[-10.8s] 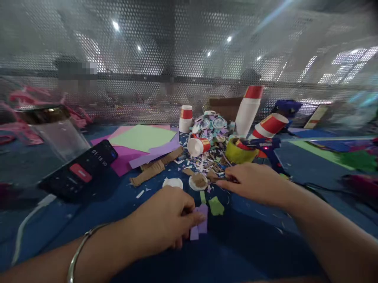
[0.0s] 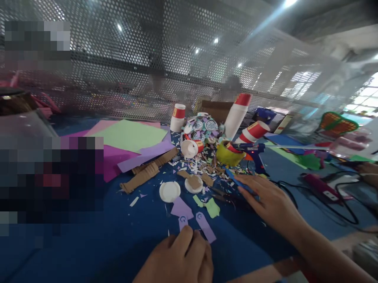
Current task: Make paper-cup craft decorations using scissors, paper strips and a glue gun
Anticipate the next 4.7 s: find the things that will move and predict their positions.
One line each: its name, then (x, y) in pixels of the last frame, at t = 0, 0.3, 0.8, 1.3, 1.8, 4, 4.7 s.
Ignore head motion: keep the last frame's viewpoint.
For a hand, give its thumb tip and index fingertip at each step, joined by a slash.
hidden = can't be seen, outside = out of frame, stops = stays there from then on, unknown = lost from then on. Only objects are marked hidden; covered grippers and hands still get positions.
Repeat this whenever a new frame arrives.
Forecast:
blue pen: (242, 185) (235, 179) (235, 179) (235, 179) (235, 179) hidden hidden
purple paper strip with smiley: (183, 224) (186, 233) stops
white paper cup base: (194, 184) (194, 184) (194, 184) (194, 184) (194, 184) (196, 189) (200, 190)
small brown cardboard piece: (194, 182) (194, 182) (194, 182) (194, 182) (194, 182) (197, 187) (202, 179)
left hand: (201, 258)/(207, 245) (199, 218)/(198, 228) (173, 192)/(176, 179) (163, 184)/(164, 187) (163, 180)/(164, 183) unknown
right hand: (241, 187)/(234, 178) (241, 198)/(235, 195) (242, 204)/(235, 201) (243, 204)/(237, 201) (239, 199)/(232, 196) (198, 185)/(198, 183) (207, 172)/(209, 175)

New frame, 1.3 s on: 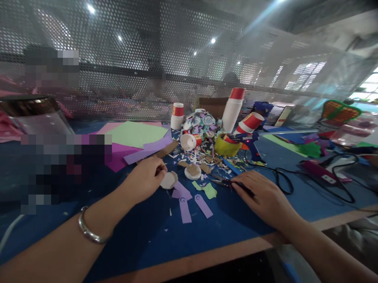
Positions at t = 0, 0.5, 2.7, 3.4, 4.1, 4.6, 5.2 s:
right hand: (236, 185)/(231, 184) (231, 180)/(226, 179) (195, 171)/(195, 170) (202, 158)/(204, 162) (202, 163)/(202, 167) (201, 166)/(198, 168) (205, 168)/(200, 167)

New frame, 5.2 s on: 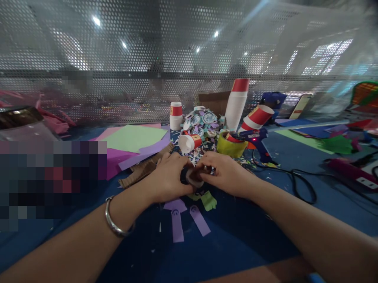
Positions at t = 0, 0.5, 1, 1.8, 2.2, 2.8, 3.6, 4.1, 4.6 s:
white paper cup base: (194, 178) (193, 170) hidden hidden hidden (192, 166) (192, 173) (188, 173) (188, 173)
small brown cardboard piece: (196, 175) (194, 168) (193, 172) (192, 173) (192, 171) (192, 164) (191, 170) (189, 165) (184, 155)
black-handled scissors: hidden hidden hidden hidden hidden hidden hidden (232, 190) (226, 184)
left hand: (194, 189)/(190, 173) (200, 177)/(196, 156) (203, 176)/(196, 158) (202, 174)/(197, 156) (204, 171)/(195, 154) (202, 164)/(191, 150) (200, 175)/(196, 160) (194, 159)/(186, 163) (188, 152)/(183, 157)
right hand: (202, 174)/(196, 173) (201, 173)/(195, 173) (198, 173)/(193, 173) (199, 174)/(188, 172) (200, 174)/(188, 170) (202, 167)/(195, 160) (201, 171)/(202, 171) (204, 168)/(207, 170) (230, 189)/(232, 191)

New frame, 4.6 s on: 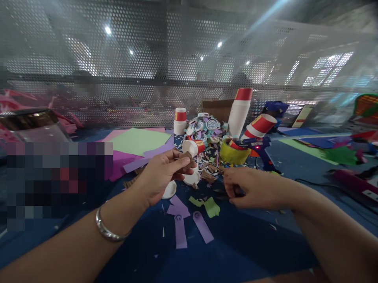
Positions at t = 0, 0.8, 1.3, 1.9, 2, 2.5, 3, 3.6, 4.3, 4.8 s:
small brown cardboard piece: (190, 160) (204, 161) (203, 165) (204, 170) (203, 172) (204, 174) (193, 160) (202, 162) (203, 168) (204, 168)
black-handled scissors: (230, 191) (218, 182) hidden hidden hidden hidden hidden hidden hidden hidden
left hand: (194, 157)/(189, 162) (207, 157)/(199, 161) (207, 160)/(200, 162) (213, 167)/(206, 173) (212, 166)/(206, 173) (211, 171)/(206, 177) (198, 158)/(195, 160) (202, 160)/(196, 156) (209, 166)/(201, 170) (207, 166)/(199, 168)
right hand: (234, 196)/(236, 198) (211, 168)/(212, 174) (208, 165)/(209, 162) (210, 168)/(212, 174) (209, 169)/(213, 175) (208, 172)/(214, 178) (213, 153)/(219, 166) (209, 157)/(214, 170) (208, 165)/(211, 176) (208, 167)/(212, 176)

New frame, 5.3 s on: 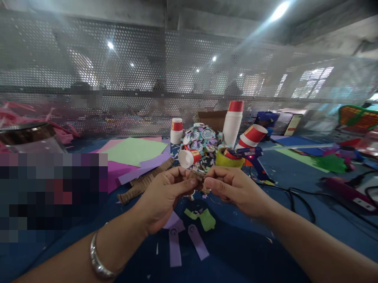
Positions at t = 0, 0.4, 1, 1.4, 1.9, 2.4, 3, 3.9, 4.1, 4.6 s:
small brown cardboard piece: (198, 182) (199, 182) (192, 172) (199, 178) (200, 179) (199, 184) (197, 180) hidden hidden hidden
left hand: (202, 177)/(196, 179) (202, 179)/(196, 181) (197, 173)/(191, 175) (204, 178)/(197, 181) (206, 181)/(200, 184) (203, 183)/(195, 188) (198, 178)/(193, 183) (181, 185)/(195, 187) (185, 184)/(193, 172) (189, 186)/(189, 185)
right hand: (204, 180)/(209, 189) (204, 181)/(209, 190) (204, 178)/(212, 189) (205, 176)/(212, 188) (204, 178)/(213, 189) (201, 181)/(212, 192) (199, 177)/(210, 190) (214, 197)/(224, 197) (216, 199)/(224, 198) (219, 203)/(227, 200)

